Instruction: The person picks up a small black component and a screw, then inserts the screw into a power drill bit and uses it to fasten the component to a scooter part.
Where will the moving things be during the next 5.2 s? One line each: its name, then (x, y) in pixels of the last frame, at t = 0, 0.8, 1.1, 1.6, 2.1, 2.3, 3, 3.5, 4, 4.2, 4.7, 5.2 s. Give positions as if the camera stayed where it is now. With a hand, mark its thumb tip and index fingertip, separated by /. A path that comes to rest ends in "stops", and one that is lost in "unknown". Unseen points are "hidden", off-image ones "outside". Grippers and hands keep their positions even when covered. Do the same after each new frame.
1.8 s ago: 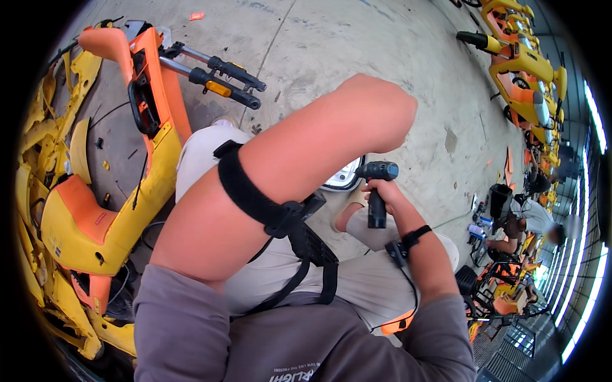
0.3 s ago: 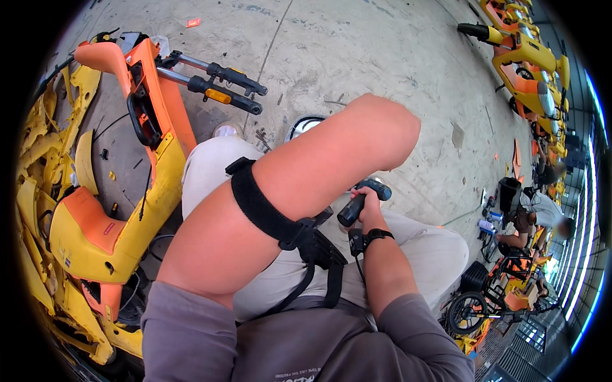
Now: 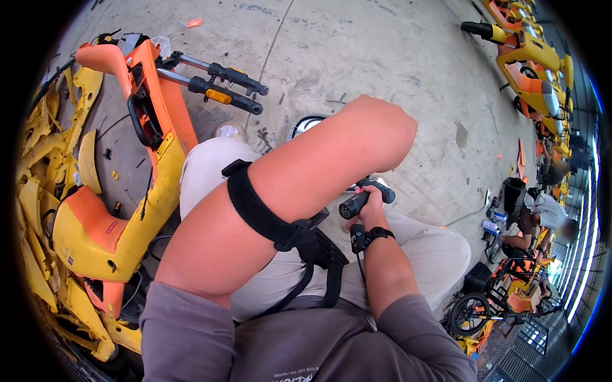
blue and black cordless drill: (373, 193) (372, 187) (369, 189) (366, 190) (364, 191) (363, 191) (361, 191) (362, 192) (362, 187) (364, 187) (367, 186) (356, 188)
left hand: (383, 149)/(383, 139) (375, 154)/(377, 145) (372, 159)/(374, 148) (352, 171)/(362, 148) (351, 183)/(363, 157) (349, 182)/(360, 154) (343, 189)/(360, 160) (346, 188)/(362, 161) (348, 171)/(355, 151) (349, 165)/(352, 149) (355, 163)/(352, 152) (363, 140)/(362, 120)
right hand: (364, 186)/(361, 187) (357, 187)/(357, 185) (352, 190)/(352, 189) (355, 194)/(354, 193) (352, 194)/(351, 193) (351, 193)/(351, 192) (349, 194)/(349, 194) (349, 193)/(349, 193) (350, 191)/(350, 191) (351, 191)/(353, 192) (354, 189)/(354, 189) (344, 194)/(344, 196)

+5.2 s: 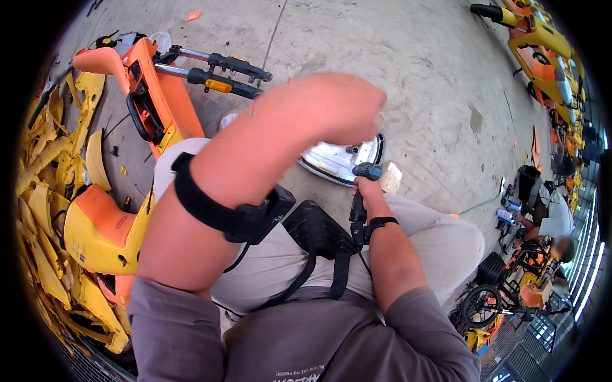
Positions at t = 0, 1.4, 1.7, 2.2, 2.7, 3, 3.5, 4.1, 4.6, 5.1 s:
blue and black cordless drill: (367, 173) (357, 169) (365, 175) (367, 177) (368, 178) (373, 179) (375, 179) (374, 179) (375, 179) (385, 183)
left hand: (367, 123)/(366, 102) (405, 139)/(407, 108) (413, 137)/(410, 116) (329, 181)/(326, 179) (352, 217)/(349, 207) (359, 220)/(350, 203) (357, 218)/(355, 206) (360, 219)/(354, 209) (361, 219)/(356, 211) (365, 223)/(361, 211)
right hand: (355, 180)/(355, 182) (351, 178)/(352, 180) (352, 178)/(351, 179) (353, 179)/(353, 179) (354, 182)/(355, 181) (360, 183)/(359, 183) (361, 183)/(361, 184) (360, 184)/(361, 182) (360, 185)/(360, 183) (369, 187)/(368, 187)

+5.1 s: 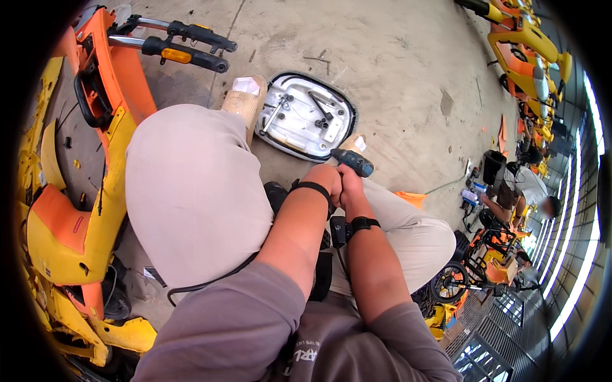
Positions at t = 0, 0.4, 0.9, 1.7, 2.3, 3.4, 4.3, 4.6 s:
blue and black cordless drill: (354, 163) (353, 163) (394, 153) (495, 204) (499, 229) (473, 190) (472, 197) (471, 196)
small black component: hidden hidden hidden (508, 143) (523, 208) (450, 148) hidden hidden
left hand: (335, 205)/(329, 193) (338, 200)/(333, 190) (345, 147)/(345, 138) (505, 167)/(510, 124) (517, 214)/(531, 198) (456, 185)/(451, 139) (469, 117)/(424, 139) (466, 109)/(418, 138)
right hand: (337, 167)/(335, 167) (336, 167)/(336, 166) (386, 164)/(381, 157) (480, 229)/(479, 191) (477, 257)/(489, 220) (460, 234)/(441, 196) (458, 240)/(441, 218) (456, 239)/(443, 218)

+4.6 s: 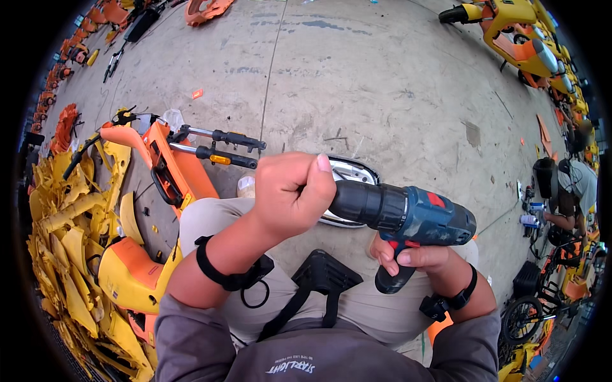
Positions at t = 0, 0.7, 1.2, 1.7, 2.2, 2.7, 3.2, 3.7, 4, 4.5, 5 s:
blue and black cordless drill: (411, 219) (411, 217) (414, 215) (416, 214) (416, 210) (428, 203) (429, 204) (426, 206) (427, 206) (433, 206) (432, 203)
small black component: hidden hidden hidden hidden (318, 168) (330, 151) (330, 155) (327, 159) (327, 160) (334, 159) (345, 163)
left hand: (323, 159)/(310, 191) (323, 148)/(309, 181) (321, 145)/(306, 177) (315, 140)/(299, 173) (320, 133)/(315, 163) (334, 170)/(341, 141) (333, 171)/(340, 145) (332, 173)/(340, 150) (332, 174)/(339, 150) (338, 175)/(346, 152) (345, 180)/(350, 156)
right hand: (402, 262)/(383, 245) (396, 256)/(387, 245) (401, 257)/(389, 241) (404, 258)/(383, 234) (404, 251)/(389, 234) (415, 243)/(396, 220) (416, 241)/(401, 231) (412, 244)/(398, 235) (411, 244)/(396, 232) (415, 244)/(392, 204) (421, 243)/(400, 218)

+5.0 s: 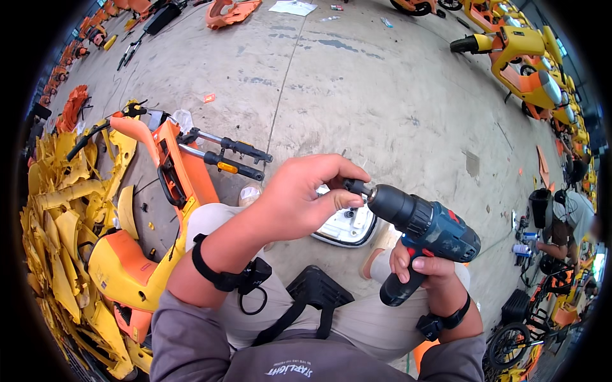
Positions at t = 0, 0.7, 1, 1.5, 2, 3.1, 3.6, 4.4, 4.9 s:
blue and black cordless drill: (429, 229) (427, 226) (429, 225) (434, 226) (433, 228) (437, 226) (433, 233) (433, 240) (433, 241)
small black component: (354, 186) (354, 188) (353, 184) (365, 192) (367, 198) (362, 189) (352, 196) (350, 201) (352, 203)
left hand: (352, 202)/(360, 180) (356, 205)/(359, 182) (359, 205)/(361, 178) (353, 202)/(364, 175) (351, 205)/(359, 185) (360, 216)/(366, 174) (355, 216)/(357, 189) (355, 223)/(359, 192) (356, 227)/(359, 195)
right hand: (417, 264)/(399, 241) (420, 263)/(396, 228) (421, 261)/(396, 225) (433, 267)/(402, 229) (436, 270)/(404, 249) (433, 267)/(402, 228) (421, 270)/(398, 238) (417, 271)/(404, 259) (415, 273)/(402, 262)

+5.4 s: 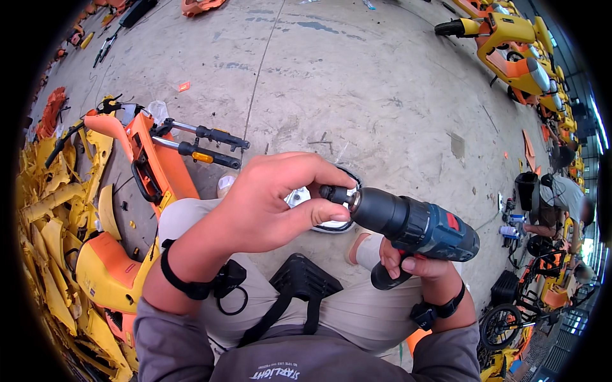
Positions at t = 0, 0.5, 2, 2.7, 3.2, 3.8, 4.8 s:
right hand: (404, 268)/(385, 238) (405, 268)/(386, 243) (410, 264)/(393, 253) (409, 264)/(386, 235) (408, 266)/(383, 234) (408, 267)/(389, 244) (407, 264)/(389, 242)

